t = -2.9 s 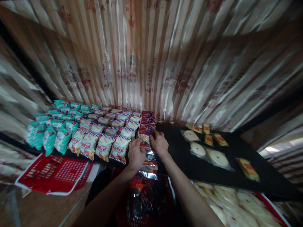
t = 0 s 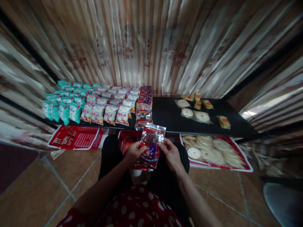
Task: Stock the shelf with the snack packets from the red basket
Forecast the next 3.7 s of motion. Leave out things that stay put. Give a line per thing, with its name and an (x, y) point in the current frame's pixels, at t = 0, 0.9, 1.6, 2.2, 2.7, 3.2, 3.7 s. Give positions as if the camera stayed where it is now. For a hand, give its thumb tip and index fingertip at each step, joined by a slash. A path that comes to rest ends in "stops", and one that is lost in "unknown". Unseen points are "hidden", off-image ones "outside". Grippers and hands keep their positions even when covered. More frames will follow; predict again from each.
red and silver snack packet: (151, 144) (155, 150) (155, 125) (147, 118) stops
left hand: (148, 147)/(147, 146) (153, 136)/(157, 134) (149, 130)/(150, 126) (141, 123)/(138, 115) stops
right hand: (158, 142)/(159, 138) (175, 136)/(164, 132) (158, 115)/(161, 109) (150, 108)/(154, 99) (149, 106)/(150, 102) (148, 106)/(149, 103) (151, 107)/(152, 104)

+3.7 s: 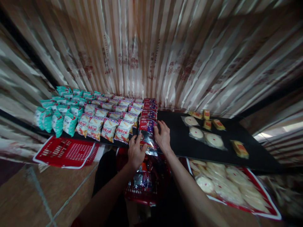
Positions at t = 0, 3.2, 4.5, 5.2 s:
red and silver snack packet: hidden (148, 180) (169, 168) (160, 111)
left hand: (144, 145)/(141, 135) (140, 185)/(142, 171) (159, 176)/(156, 176) (154, 122)/(154, 113)

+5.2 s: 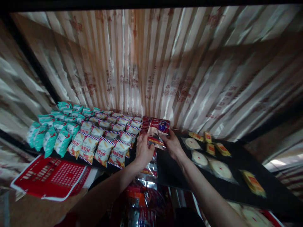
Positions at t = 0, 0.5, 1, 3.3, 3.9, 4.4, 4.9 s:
red and silver snack packet: (157, 133) (150, 125) (148, 124) (148, 120) stops
red and silver snack packet: hidden hidden hidden (141, 216) outside outside outside
left hand: (151, 145)/(151, 135) (152, 136)/(154, 130) (151, 134)/(152, 130) (135, 223)/outside outside outside outside
right hand: (159, 133)/(163, 129) (152, 124)/(155, 119) (152, 123)/(152, 122) (145, 226)/(138, 222) outside/(191, 219) outside outside

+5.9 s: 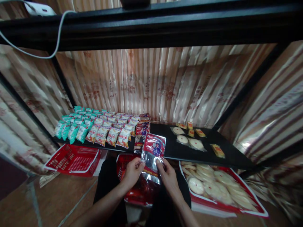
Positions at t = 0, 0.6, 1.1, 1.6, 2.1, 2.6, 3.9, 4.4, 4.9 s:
red and silver snack packet: (152, 157) (149, 132) (145, 124) stops
left hand: (145, 164)/(145, 166) (144, 143)/(144, 137) (142, 133)/(144, 130) (142, 133)/(143, 129) (141, 132)/(142, 129) (140, 131)/(141, 129) (144, 145)/(143, 139) (143, 142)/(138, 136) (144, 142)/(139, 135)
right hand: (157, 161)/(155, 163) (152, 132)/(152, 135) (149, 124)/(149, 126) (148, 123)/(150, 120) (147, 123)/(147, 121) (146, 122)/(146, 121) (148, 126)/(148, 124) stops

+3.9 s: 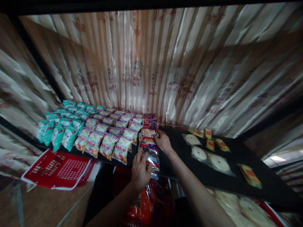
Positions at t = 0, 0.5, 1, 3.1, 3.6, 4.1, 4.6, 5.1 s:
red and silver snack packet: hidden hidden hidden (136, 211) (139, 205) (140, 215) (145, 206) outside
left hand: (148, 164)/(147, 153) (147, 158)/(140, 147) (148, 158)/(142, 146) (140, 206)/(139, 207) unknown

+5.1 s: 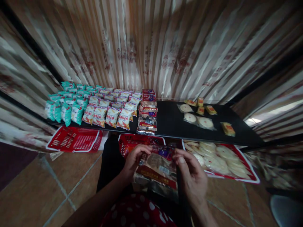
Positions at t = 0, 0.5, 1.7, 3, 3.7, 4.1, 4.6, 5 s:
red and silver snack packet: (158, 169) (166, 168) (161, 137) (148, 120) stops
left hand: (147, 158)/(149, 154) (154, 151)/(158, 150) (158, 142)/(156, 143) (143, 126)/(142, 120) (142, 151)/(144, 150) (153, 163)/(156, 163) (149, 164)/(152, 165) (146, 164)/(148, 163)
right hand: (177, 156)/(176, 151) (183, 149)/(171, 147) (169, 133)/(173, 127) (154, 115)/(153, 112) unknown

